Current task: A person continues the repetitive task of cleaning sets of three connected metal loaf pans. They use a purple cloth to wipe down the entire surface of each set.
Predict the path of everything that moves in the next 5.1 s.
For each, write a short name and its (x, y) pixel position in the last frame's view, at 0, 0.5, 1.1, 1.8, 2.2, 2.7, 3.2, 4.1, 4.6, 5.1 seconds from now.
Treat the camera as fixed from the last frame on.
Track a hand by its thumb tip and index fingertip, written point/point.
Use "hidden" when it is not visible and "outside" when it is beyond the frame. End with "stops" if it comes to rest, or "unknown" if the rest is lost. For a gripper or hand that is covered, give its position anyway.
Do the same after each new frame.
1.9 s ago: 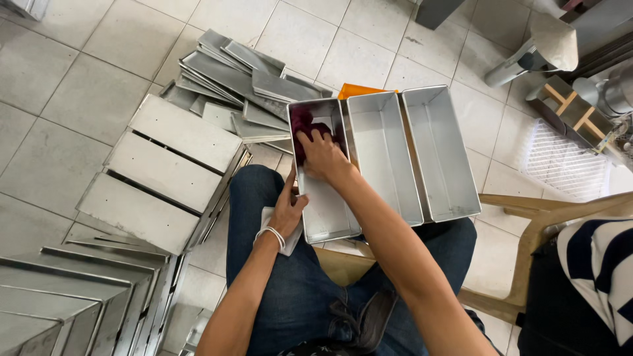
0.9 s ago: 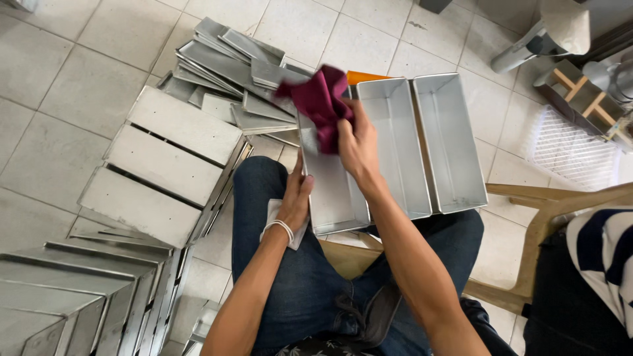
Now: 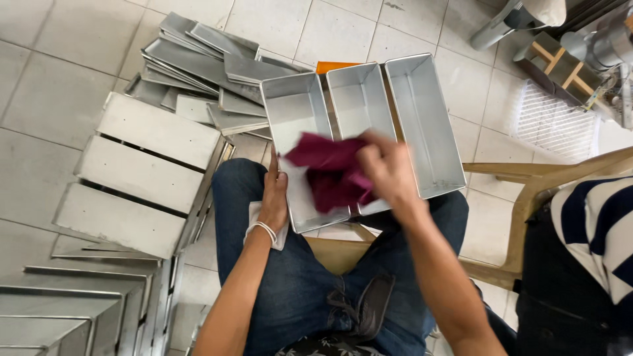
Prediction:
set of three connected metal loaf pans: (364, 136) (366, 142) (361, 141) (364, 140) (364, 140) (365, 141) (358, 149) (364, 150) (362, 146) (364, 145)
purple cloth: (333, 170) (410, 75) (415, 143) (417, 143) (414, 143) (416, 140) (433, 179) (412, 196) (413, 138) (412, 204)
left hand: (285, 176)/(274, 149) (285, 175)/(274, 151) (327, 215)/(326, 202) (268, 344)/(258, 336) (267, 353)/(274, 342) (278, 302)/(286, 276) (381, 232)/(375, 225) (369, 224)/(370, 229) (367, 221)/(369, 225) (365, 222)/(365, 226)
right hand: (366, 159)/(355, 160) (393, 94)/(389, 99) (389, 175)/(408, 187) (394, 173)/(408, 180) (393, 174)/(407, 181) (399, 175)/(412, 173) (473, 151)/(449, 165) (408, 194)/(408, 182) (409, 139)/(407, 133) (406, 197)/(409, 206)

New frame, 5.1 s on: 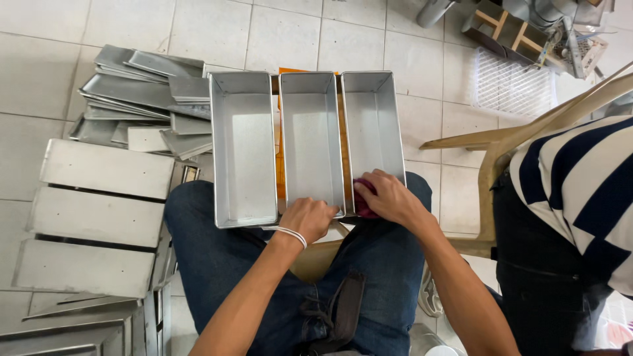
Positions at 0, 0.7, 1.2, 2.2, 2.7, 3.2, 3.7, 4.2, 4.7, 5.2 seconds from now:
purple cloth: (365, 196) (346, 76) (358, 145) (344, 117) (342, 130) (359, 96) (382, 157) (370, 184) (365, 193) (348, 100)
right hand: (357, 190)/(363, 198) (347, 109)/(342, 95) (348, 162)/(358, 159) (324, 136)/(343, 106) (339, 154)/(337, 144) (369, 111)/(370, 93) (372, 179)/(376, 173) (366, 168)/(370, 172) (353, 179)/(357, 176) (342, 96)/(352, 97)

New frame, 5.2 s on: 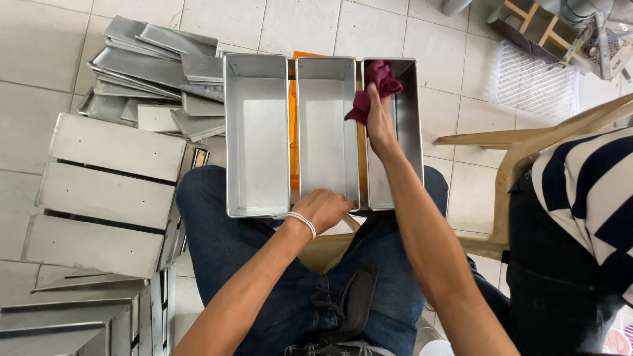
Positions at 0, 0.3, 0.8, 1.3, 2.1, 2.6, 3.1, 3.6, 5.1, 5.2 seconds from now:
purple cloth: (377, 86) (377, 156) (423, 43) (394, 85) (332, 48) (340, 89) (328, 162) (314, 136) (330, 96) (330, 117)
left hand: (336, 211)/(341, 216) (342, 210)/(346, 216) (339, 211)/(346, 215) (341, 209)/(346, 216) (324, 208)/(292, 178) (302, 222)/(289, 197) (302, 224)/(291, 196) (289, 217)/(288, 197) (287, 214)/(294, 198) (287, 214)/(294, 204)
right hand: (372, 82)/(379, 83) (380, 165)/(374, 156) (407, 90)/(419, 64) (370, 109)/(369, 101) (353, 99)/(347, 60) (321, 147)/(316, 127) (318, 200)/(319, 205) (310, 121)/(318, 119) (329, 112)/(332, 105) (332, 131)/(339, 129)

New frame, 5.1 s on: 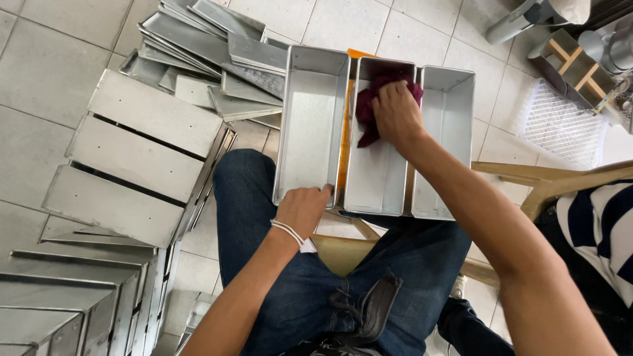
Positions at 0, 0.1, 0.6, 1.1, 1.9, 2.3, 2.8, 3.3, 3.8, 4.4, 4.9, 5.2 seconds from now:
purple cloth: (381, 102) (377, 122) (368, 127) (378, 66) (360, 161) (303, 59) (321, 77) (304, 166) (299, 105) (306, 88) (309, 66) (302, 93)
left hand: (315, 210)/(325, 195) (316, 211)/(324, 201) (314, 208)/(322, 206) (310, 209)/(319, 206) (284, 150)/(265, 128) (282, 145)/(280, 124) (292, 162)/(284, 127) (287, 144)/(281, 125) (283, 146)/(283, 126) (291, 169)/(283, 126) (286, 160)/(282, 122) (278, 142)/(280, 123)
right hand: (376, 117)/(380, 111) (377, 137)/(382, 136) (370, 105)/(389, 91) (365, 91)/(363, 71) (367, 173)/(362, 166) (328, 94)/(322, 63) (305, 118)/(298, 99) (285, 211)/(299, 215) (299, 124)/(290, 106) (298, 104)/(290, 84) (303, 81)/(292, 61) (297, 96)/(301, 93)

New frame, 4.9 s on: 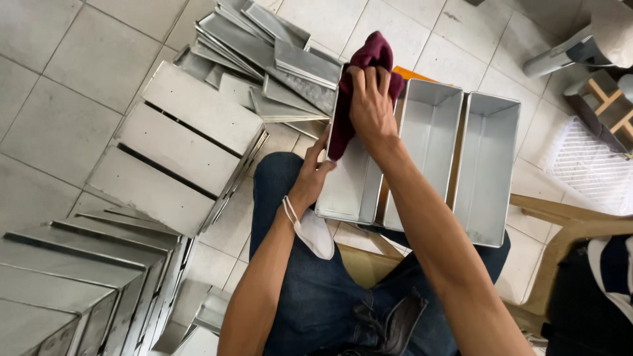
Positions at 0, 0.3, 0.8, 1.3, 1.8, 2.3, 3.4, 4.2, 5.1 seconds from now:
purple cloth: (366, 79) (351, 104) (338, 184) (347, 185) (361, 123) (405, 115) (417, 159) (438, 124) (406, 109)
left hand: (331, 166)/(330, 130) (328, 149)/(329, 130) (338, 150)/(333, 126) (339, 156)/(333, 128) (337, 157)/(333, 131) stops
right hand: (358, 93)/(351, 73) (347, 106)/(350, 104) (326, 172)/(326, 163) (337, 196)/(336, 190) (351, 166)/(365, 155) (425, 105)/(443, 106) (425, 180)/(439, 164) (442, 133)/(442, 125) (408, 112)/(417, 92)

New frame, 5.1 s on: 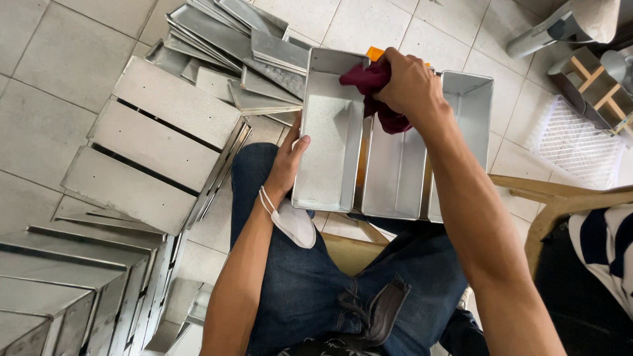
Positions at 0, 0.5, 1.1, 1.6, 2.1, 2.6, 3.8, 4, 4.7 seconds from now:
purple cloth: (378, 91) (373, 96) (384, 92) (393, 110) (389, 96) (379, 109) (361, 87) (355, 88) (361, 75)
right hand: (380, 94)/(388, 72) (368, 119)/(390, 68) (389, 81)/(408, 59) (372, 132)/(406, 96) (378, 110)/(408, 86) (370, 117)/(384, 106) (353, 136)/(376, 86) (353, 136)/(366, 77) (368, 103)/(367, 80)

